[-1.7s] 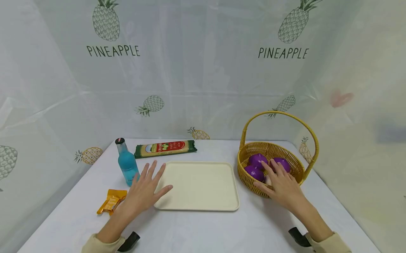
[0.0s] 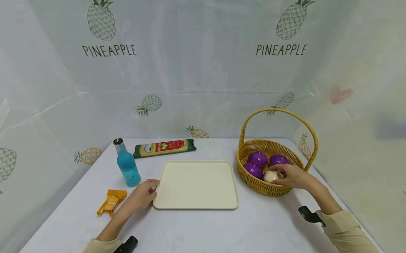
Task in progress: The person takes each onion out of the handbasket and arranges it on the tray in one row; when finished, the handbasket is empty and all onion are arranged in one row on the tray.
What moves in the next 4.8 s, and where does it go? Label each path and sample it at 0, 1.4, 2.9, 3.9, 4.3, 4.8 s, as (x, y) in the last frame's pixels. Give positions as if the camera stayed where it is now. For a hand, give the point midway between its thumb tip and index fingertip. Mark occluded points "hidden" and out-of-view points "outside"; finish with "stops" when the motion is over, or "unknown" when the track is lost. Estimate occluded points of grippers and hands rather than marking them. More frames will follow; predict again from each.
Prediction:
white and purple onion: (272, 177) (212, 157) (170, 166) stops
right hand: (274, 180) (210, 157) (172, 161) (256, 167) (257, 171) (256, 171)

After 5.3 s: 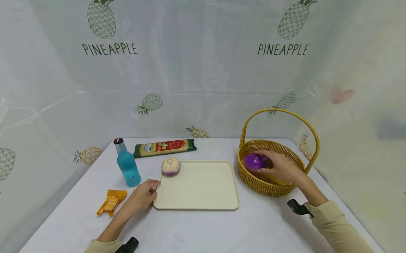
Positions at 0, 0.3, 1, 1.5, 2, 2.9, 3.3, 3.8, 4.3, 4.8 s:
purple onion: (253, 162) (251, 158) (212, 156) (196, 161) (190, 164) stops
right hand: (259, 164) (256, 160) (213, 158) (196, 162) (190, 166) (191, 165) (221, 155) (268, 159) (265, 161) (262, 160)

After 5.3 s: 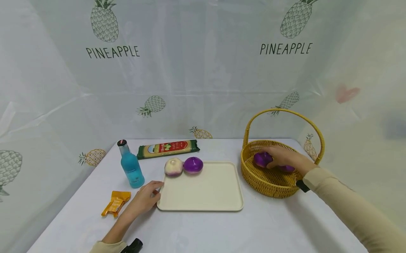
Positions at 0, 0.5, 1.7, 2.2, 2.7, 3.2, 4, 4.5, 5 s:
purple onion: (263, 160) (263, 160) (264, 161) (252, 147) (221, 155) (212, 165) stops
purple onion: (286, 167) (286, 167) (286, 167) (286, 167) (286, 167) (286, 167) (286, 167) (286, 167) (281, 161)
right hand: (265, 161) (265, 162) (264, 162) (251, 150) (220, 158) (210, 167) (219, 162) (271, 159) (281, 163)

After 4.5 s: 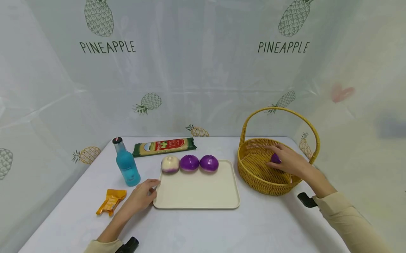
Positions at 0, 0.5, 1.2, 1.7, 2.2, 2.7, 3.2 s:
purple onion: (278, 160) (278, 159) (278, 160) (274, 152) (246, 150) (228, 154) (224, 162)
right hand: (268, 157) (277, 162) (281, 163) (276, 154) (246, 153) (227, 157) (224, 165)

